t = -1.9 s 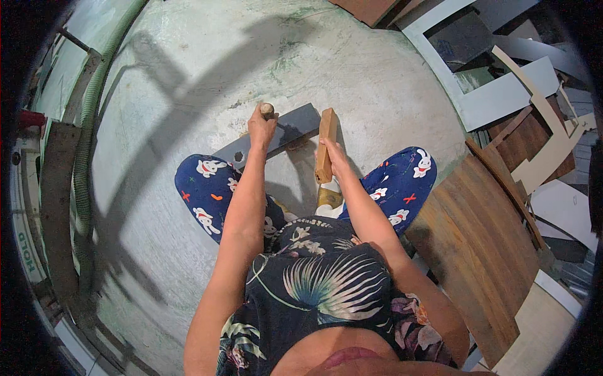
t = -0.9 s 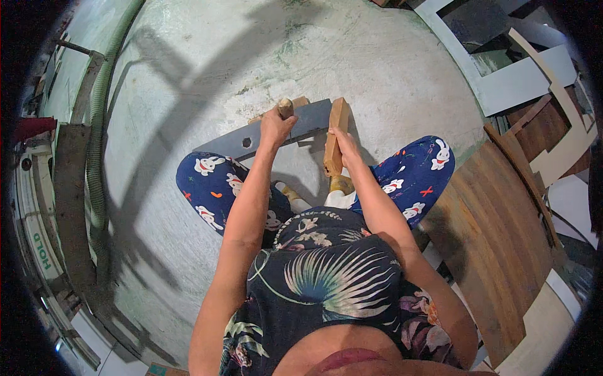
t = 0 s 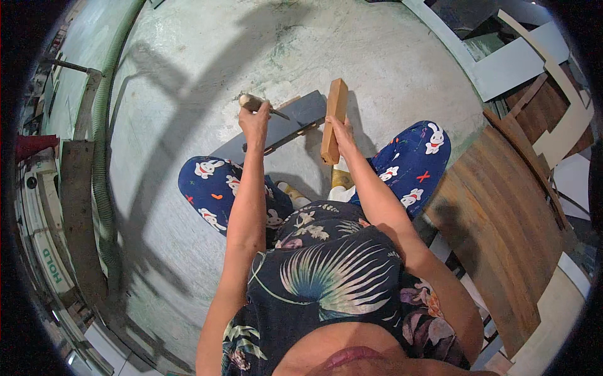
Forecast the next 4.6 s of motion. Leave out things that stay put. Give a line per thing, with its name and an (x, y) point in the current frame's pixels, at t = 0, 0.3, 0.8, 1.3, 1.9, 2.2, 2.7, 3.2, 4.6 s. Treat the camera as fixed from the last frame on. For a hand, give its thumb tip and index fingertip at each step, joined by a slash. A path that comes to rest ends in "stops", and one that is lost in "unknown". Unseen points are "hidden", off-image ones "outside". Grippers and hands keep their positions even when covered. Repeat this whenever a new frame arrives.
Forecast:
wooden-handled chisel: (260, 106) (268, 118) (270, 123) (273, 123) (280, 120) (280, 119) (280, 117) (278, 117) (265, 110)
long wooden block: (334, 121) (332, 112) (329, 111) (328, 106) (266, 84) (294, 118) (303, 77) (330, 92) (359, 113)
left hand: (268, 103)/(264, 105) (274, 113)/(268, 112) (278, 118)/(270, 116) (280, 116)/(273, 114) (289, 113)/(282, 112) (293, 112)/(288, 110) (289, 110)/(284, 111) (289, 110)/(284, 111) (273, 104)/(262, 101)
right hand: (326, 118)/(333, 116) (324, 112)/(332, 108) (323, 111)/(330, 106) (321, 109)/(328, 101) (296, 114)/(277, 62) (316, 133)/(285, 97) (326, 109)/(309, 59) (348, 118)/(341, 73) (348, 104)/(351, 107)

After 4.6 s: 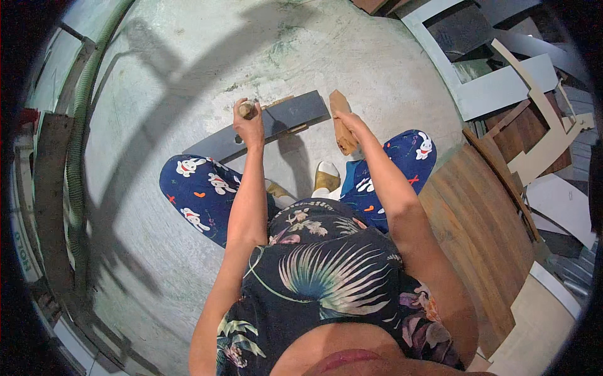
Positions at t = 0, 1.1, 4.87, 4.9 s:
wooden-handled chisel: (250, 110) (247, 112) (281, 151) (281, 151)
long wooden block: (343, 122) (331, 122) (316, 116) (315, 115)
right hand: (333, 112)/(335, 116) (319, 121)/(327, 111) (307, 124)/(326, 104) (307, 124)/(326, 104)

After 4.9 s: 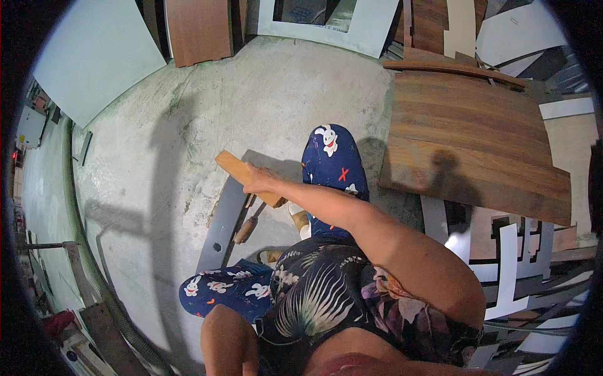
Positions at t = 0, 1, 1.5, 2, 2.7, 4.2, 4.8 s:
wooden-handled chisel: (250, 226) (250, 226) (250, 226) (251, 219) (257, 216) (202, 214) (203, 214)
long wooden block: (251, 179) (251, 177) (252, 164) (250, 154) hidden (256, 178) (257, 178)
right hand: (249, 191)/(253, 162) (250, 191)/(252, 162) (246, 177)/(251, 147) (243, 165)/(253, 135) unknown

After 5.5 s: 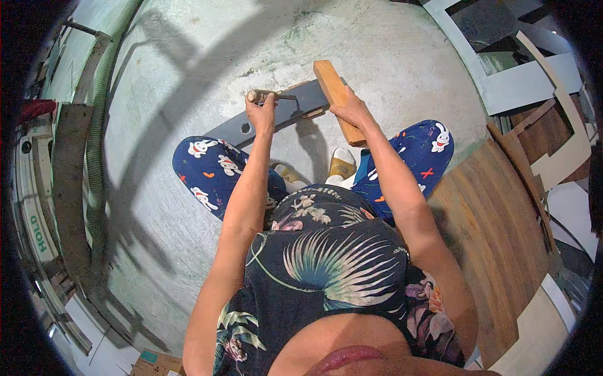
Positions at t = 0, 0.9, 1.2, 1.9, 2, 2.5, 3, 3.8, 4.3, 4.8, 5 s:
wooden-handled chisel: (267, 97) (268, 95) (265, 95) (267, 85) (267, 82) (279, 70) (277, 64) (277, 66) (279, 69) (281, 80) (280, 90)
long wooden block: (339, 102) (279, 86) (342, 84) (349, 109) (347, 109) (348, 111) (331, 66) (303, 65) (342, 144) (325, 153) (324, 154)
left hand: (271, 93)/(259, 92) (276, 89)/(266, 86) (273, 91)/(262, 88) (270, 84)/(264, 79) (267, 81)/(262, 76) (279, 61)/(271, 57) (283, 61)/(273, 54) (286, 61)/(277, 54) (288, 67)/(278, 61) (291, 84)/(280, 72) (287, 94)/(278, 83)
right hand: (330, 109)/(346, 84) (300, 108)/(281, 69) (337, 94)/(343, 70) (337, 107)/(345, 100) (335, 108)/(343, 100) (338, 110)/(346, 101) (329, 79)/(342, 47) (306, 81)/(311, 44) (341, 131)/(334, 142) (321, 142)/(317, 152) (318, 142)/(315, 152)

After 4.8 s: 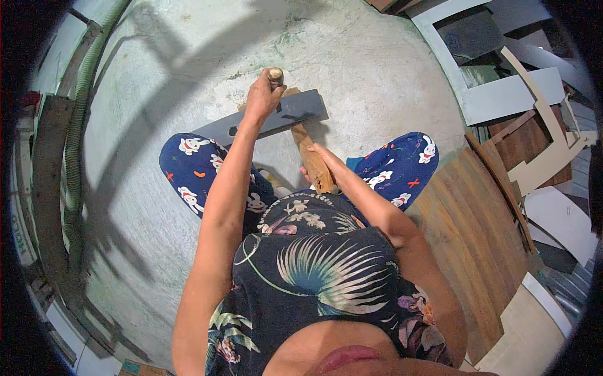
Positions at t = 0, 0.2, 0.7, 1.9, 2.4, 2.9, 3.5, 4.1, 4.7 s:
wooden-handled chisel: (276, 83) (273, 93) (269, 101) (255, 100) (254, 98) (252, 97) (249, 96) (250, 92) (306, 96)
long wooden block: (312, 158) (310, 159) (305, 158) (287, 110) (287, 115) (288, 116) (290, 117) (321, 109) (321, 126)
left hand: (284, 88)/(274, 75) (279, 98)/(270, 86) (275, 109)/(265, 96) (260, 107)/(248, 97) (259, 104)/(248, 95) (259, 102)/(246, 92) (256, 102)/(245, 92) (260, 94)/(248, 88) (308, 104)/(303, 88)
right hand: (308, 147)/(303, 157) (305, 147)/(301, 158) (301, 148)/(296, 159) (283, 103)/(284, 107) (281, 111)/(282, 110) (284, 115)/(284, 111) (284, 118)/(285, 115) (320, 101)/(315, 106) (322, 119)/(317, 123)

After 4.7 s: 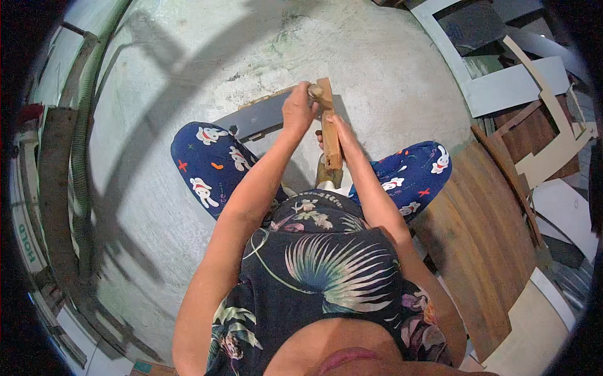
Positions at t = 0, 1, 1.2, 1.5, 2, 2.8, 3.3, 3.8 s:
wooden-handled chisel: (313, 94) (319, 106) (319, 104) (314, 102) (318, 98) (294, 79) (258, 80) (257, 82)
long wooden block: (329, 124) (327, 133) (325, 133) (337, 125) (351, 110) (344, 108) (331, 120) (322, 127)
left hand: (315, 102)/(309, 86) (323, 111)/(323, 100) (321, 107)/(322, 100) (321, 105)/(321, 95) (319, 99)/(319, 95) (297, 84)/(289, 72) (265, 80)/(254, 74) (267, 80)/(255, 76)
right hand: (329, 117)/(325, 121) (327, 128)/(324, 124) (324, 129)/(323, 125) (333, 126)/(339, 118) (342, 135)/(372, 111) (335, 115)/(351, 101) (324, 124)/(333, 112) (313, 136)/(330, 114)

